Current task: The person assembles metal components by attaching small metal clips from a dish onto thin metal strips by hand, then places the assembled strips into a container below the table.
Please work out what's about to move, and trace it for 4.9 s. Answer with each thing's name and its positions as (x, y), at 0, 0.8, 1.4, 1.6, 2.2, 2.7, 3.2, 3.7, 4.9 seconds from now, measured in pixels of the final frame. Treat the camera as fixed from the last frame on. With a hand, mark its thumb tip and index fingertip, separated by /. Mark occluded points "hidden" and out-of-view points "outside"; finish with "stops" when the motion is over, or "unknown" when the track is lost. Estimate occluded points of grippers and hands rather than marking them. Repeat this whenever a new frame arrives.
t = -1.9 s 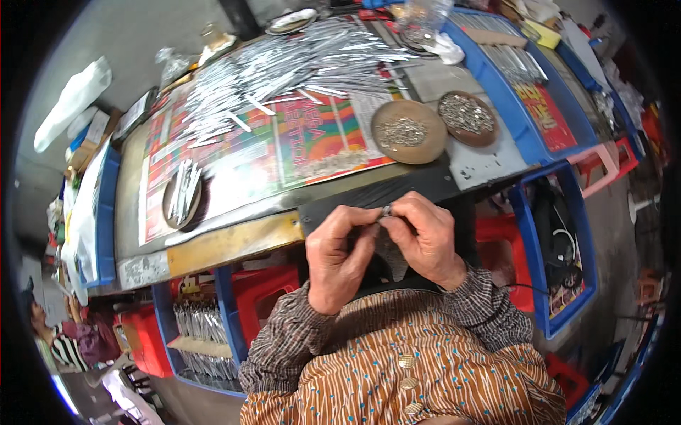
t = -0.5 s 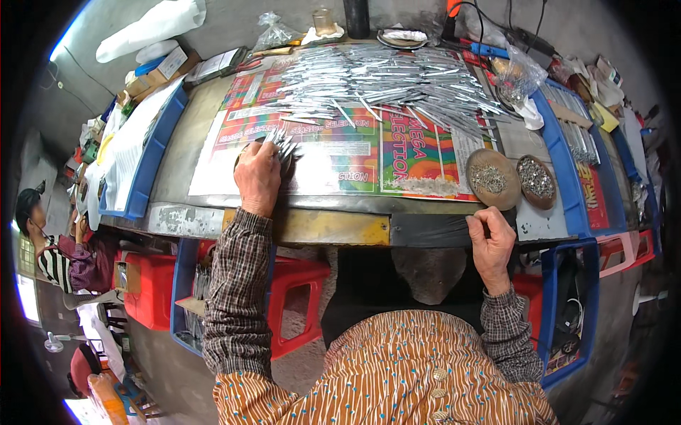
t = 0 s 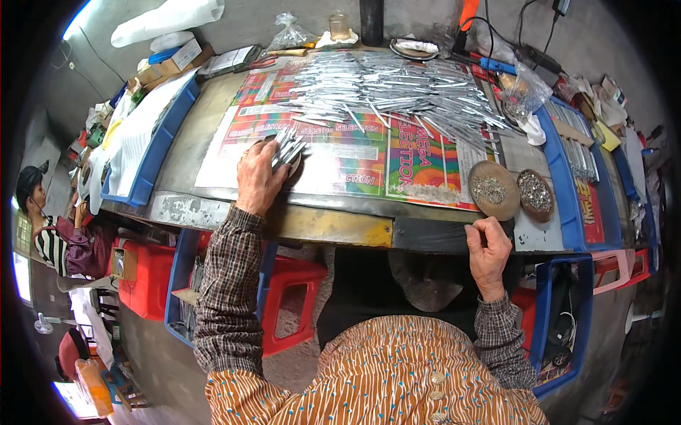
bundle of assembled metal strips: (285, 149) (286, 145) (285, 140) (264, 130) (260, 138) (210, 163) (200, 266) (203, 272) hidden
left hand: (283, 166)/(276, 141) (286, 155)/(274, 134) (283, 155)/(275, 142) (275, 142)/(265, 128) (280, 137)/(269, 127) (239, 152)/(231, 154) (212, 261)/(203, 263) (233, 277)/(214, 268) (233, 294)/(216, 275)

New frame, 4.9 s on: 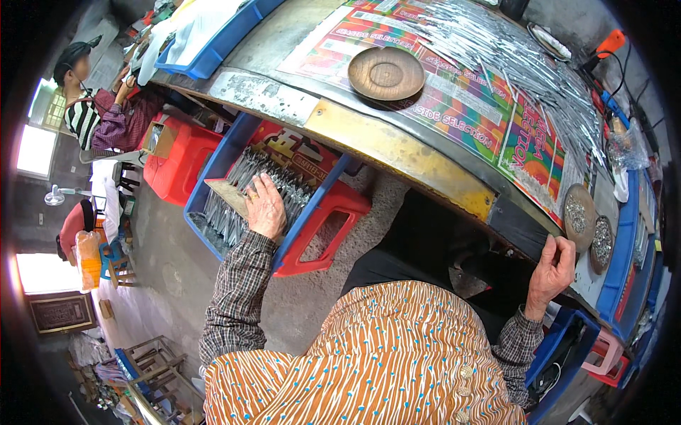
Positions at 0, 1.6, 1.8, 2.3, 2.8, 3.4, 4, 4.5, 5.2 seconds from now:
thin metal strip: hidden hidden hidden hidden hidden (512, 205) (528, 244) stops
left hand: (271, 199)/(260, 174) (360, 142)/(378, 130) (409, 87)/(418, 84) (428, 62)/(431, 61) (434, 63)/(440, 60) (503, 208)/(509, 200) (519, 250)/(526, 241) (515, 250)/(524, 236) (507, 246)/(526, 234)
right hand: (550, 235)/(554, 243) (554, 239)/(565, 227) (555, 241)/(564, 232) (554, 244)/(563, 238) (559, 242)/(567, 242) (544, 248)/(553, 249) unknown

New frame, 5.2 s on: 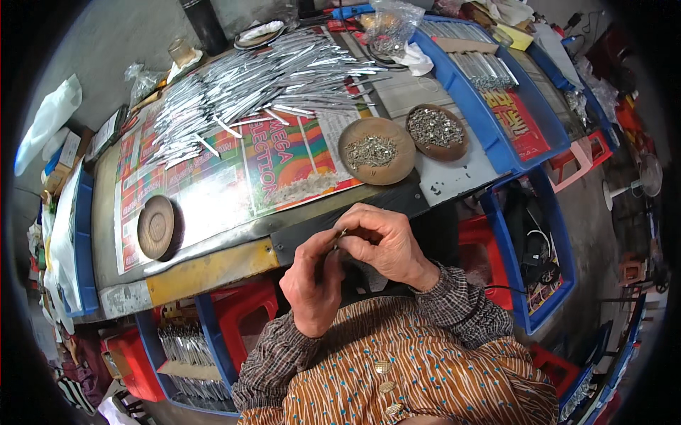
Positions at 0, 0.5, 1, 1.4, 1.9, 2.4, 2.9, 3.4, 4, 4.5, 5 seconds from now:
thin metal strip: (339, 237) (328, 222) (327, 222) (328, 227) (340, 236) (342, 240) (345, 241) (347, 247) (339, 239) (341, 237) (334, 240)
small metal clip: hidden hidden hidden (414, 171) (342, 233) (344, 236) (348, 237) (351, 242) (341, 235) (342, 233) hidden
left hand: (328, 251)/(327, 230) (315, 240)/(326, 223) (312, 237)/(321, 224) (318, 239)/(322, 229) (333, 248)/(334, 234) (335, 254)/(337, 239) (339, 254)/(341, 240) (328, 253)/(338, 242) (331, 254)/(332, 242) (333, 250)/(334, 240) (328, 252)/(330, 241)
right hand: (341, 241)/(336, 228) (406, 184)/(410, 175) (426, 164)/(430, 147) (421, 173)/(424, 166) (350, 241)/(350, 229) (348, 246)/(351, 235) (350, 246)/(352, 239) (355, 248)/(365, 226) (344, 247)/(351, 236) (342, 241)/(350, 229) (346, 226)/(360, 179)

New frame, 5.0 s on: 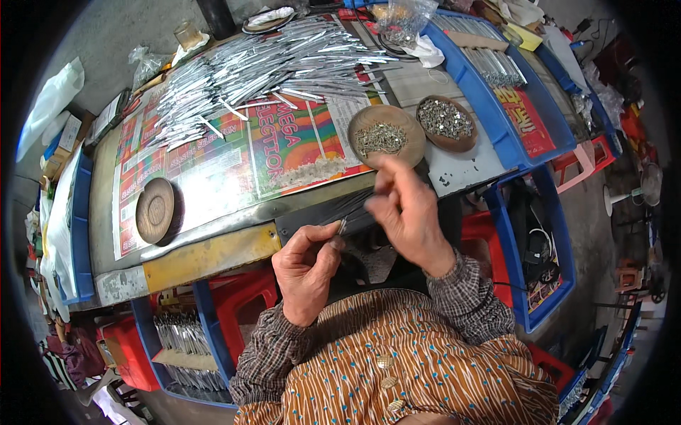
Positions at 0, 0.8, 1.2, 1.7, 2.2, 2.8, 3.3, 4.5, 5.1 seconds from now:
thin metal strip: (340, 227) (346, 217) (302, 235) (324, 227) (350, 218) hidden hidden (154, 205) (154, 205)
left hand: (333, 240)/(336, 228) (340, 234)/(339, 224) (290, 250)/(301, 233) (343, 210)/(353, 197) (334, 236)/(339, 221) (254, 222)/(257, 212) (159, 196)/(158, 192) (207, 139)/(212, 132) (222, 133)/(228, 123)
right hand: (354, 213)/(369, 166) (344, 219)/(359, 216) (380, 193)/(393, 193) (375, 194)/(387, 192) (350, 228)/(361, 216) (352, 228)/(367, 223) (386, 189)/(393, 182) (390, 176)/(392, 167) (395, 176)/(401, 168)

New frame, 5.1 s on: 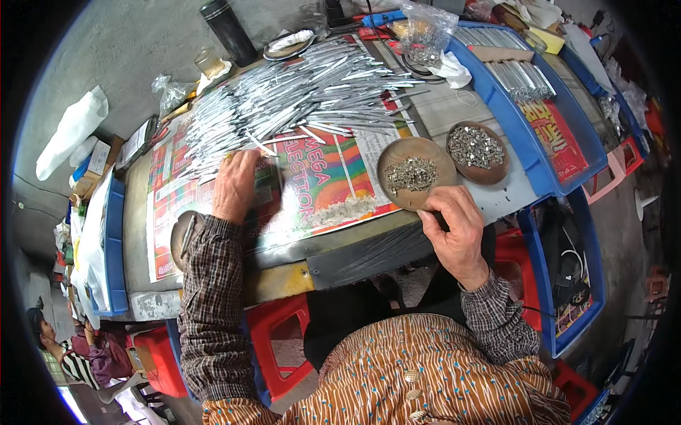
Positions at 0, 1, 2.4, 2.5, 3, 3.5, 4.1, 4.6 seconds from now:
thin metal strip: hidden (370, 262) (382, 260) (383, 260) (382, 268) (381, 237) (380, 241) (378, 245)
left hand: (252, 165)/(258, 155) (366, 277)/(366, 253) (375, 280)/(377, 256) (374, 279)/(376, 256) (378, 269)/(383, 251) (367, 254)/(378, 240) (365, 255)/(373, 243) (367, 257)/(373, 247)
right hand: (426, 211)/(431, 204) (390, 266)/(386, 258) (389, 259)/(398, 240) (390, 259)/(395, 238) (395, 257)/(389, 250) (465, 199)/(470, 188) (463, 183)/(471, 163) (455, 199)/(460, 193)

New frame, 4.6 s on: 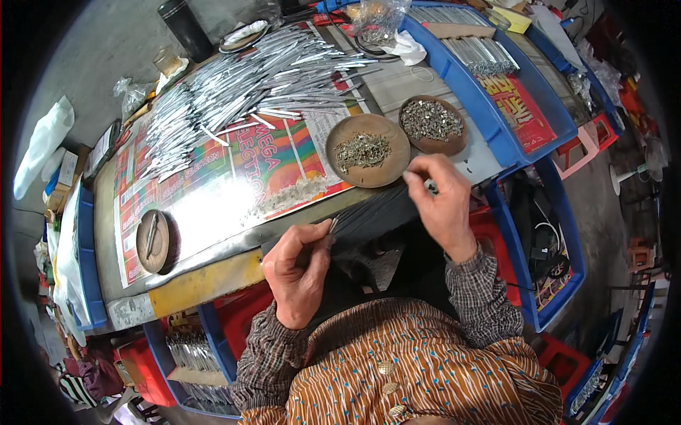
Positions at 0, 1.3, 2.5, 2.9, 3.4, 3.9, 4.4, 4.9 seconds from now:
thin metal strip: (332, 226) (342, 243) (336, 243) (336, 243) (332, 246) (335, 238) (296, 250) (345, 210)
small metal clip: (404, 173) (345, 239) (338, 237) hidden hidden hidden hidden hidden
left hand: (322, 241)/(326, 229) (335, 259)/(337, 246) (329, 257)/(331, 243) (330, 257)/(332, 244) (325, 259)/(327, 245) (327, 256)/(328, 246) (282, 269)/(291, 251) (332, 229)/(339, 217)
right hand: (410, 174)/(414, 167) (346, 249)/(353, 233) (338, 249)/(345, 233) (344, 229)/(355, 184) (337, 246)/(353, 222) (331, 243)/(348, 243) (354, 220)/(370, 216) (355, 221)/(367, 217)

